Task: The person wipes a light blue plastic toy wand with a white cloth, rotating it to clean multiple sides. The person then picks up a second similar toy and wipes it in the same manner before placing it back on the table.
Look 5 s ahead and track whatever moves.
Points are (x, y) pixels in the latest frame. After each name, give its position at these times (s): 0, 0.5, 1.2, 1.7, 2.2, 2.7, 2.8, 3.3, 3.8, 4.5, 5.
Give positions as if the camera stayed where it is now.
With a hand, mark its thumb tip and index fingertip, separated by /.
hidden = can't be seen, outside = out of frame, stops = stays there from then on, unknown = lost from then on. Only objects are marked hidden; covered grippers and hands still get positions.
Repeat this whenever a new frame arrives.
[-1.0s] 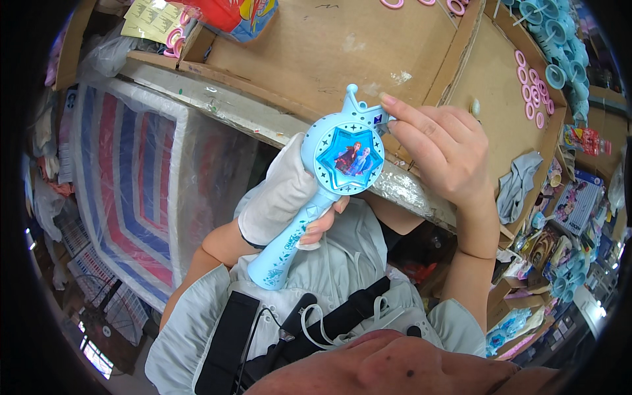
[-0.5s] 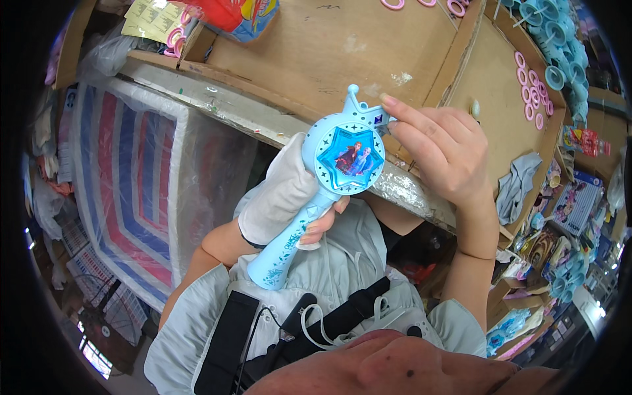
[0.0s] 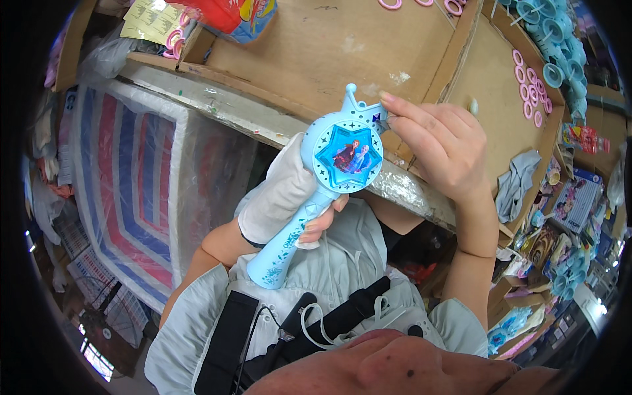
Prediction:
light blue toy wand: (325, 187) (324, 186) (325, 187) (328, 186) (327, 186) (326, 186) (326, 187) (326, 187) (327, 187) (335, 186) (329, 205)
white cloth: (275, 193) (276, 192) (276, 193) (280, 193) (279, 192) (278, 193) (278, 193) (277, 194) (279, 194) (288, 199) (268, 223)
flat metal blade: (385, 120) (384, 121) (382, 122) (387, 122) (386, 121) (385, 121) (385, 121) (384, 122) (389, 124) (377, 93) (386, 90)
left hand: (308, 162)/(341, 182) (310, 162)/(340, 179) (317, 159)/(344, 177) (317, 162)/(345, 173) (312, 162)/(342, 169) (305, 160)/(344, 178) (304, 160)/(347, 184) (302, 158)/(347, 180) (304, 162)/(345, 187) (327, 163)/(351, 161) (300, 215)/(359, 184)
right hand: (407, 130)/(405, 122) (409, 130)/(405, 123) (408, 129)/(402, 124) (411, 128)/(405, 122) (410, 129)/(405, 121) (412, 126)/(405, 121) (410, 128)/(405, 121) (403, 136)/(401, 121) (408, 134)/(403, 121) (378, 123)/(373, 96) (417, 68)/(421, 83)

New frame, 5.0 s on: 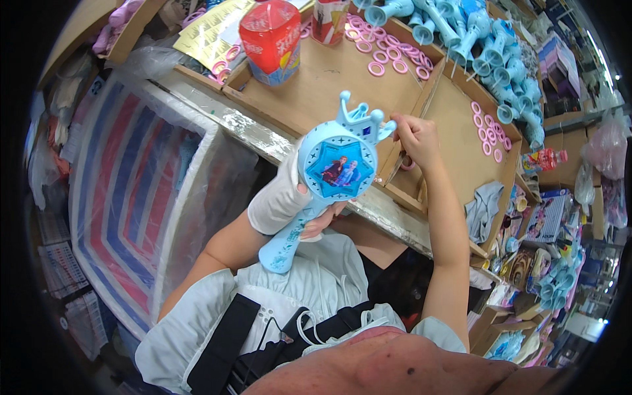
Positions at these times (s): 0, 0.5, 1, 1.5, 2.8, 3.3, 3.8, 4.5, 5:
light blue toy wand: (324, 188) (345, 201) (343, 207) (339, 203) (324, 162) (332, 166) (447, 7) hidden hidden
white cloth: (278, 197) (305, 240) (294, 242) (295, 239) (279, 201) (274, 203) (267, 199) (249, 190) (264, 210)
left hand: (306, 182)/(345, 181) (338, 236)/(353, 169) (341, 243)/(352, 167) (337, 233)/(344, 163) (275, 128)/(326, 118) (289, 132)/(325, 123) (286, 152)/(316, 151) (262, 148)/(289, 149) (289, 167)/(314, 169)
right hand: (390, 117)/(393, 130) (390, 120)/(394, 130) (389, 120)/(395, 130) (389, 122)/(397, 131) (362, 225)/(319, 220) (332, 237)/(325, 212) (452, 47)/(434, 49) outside outside/(325, 394)

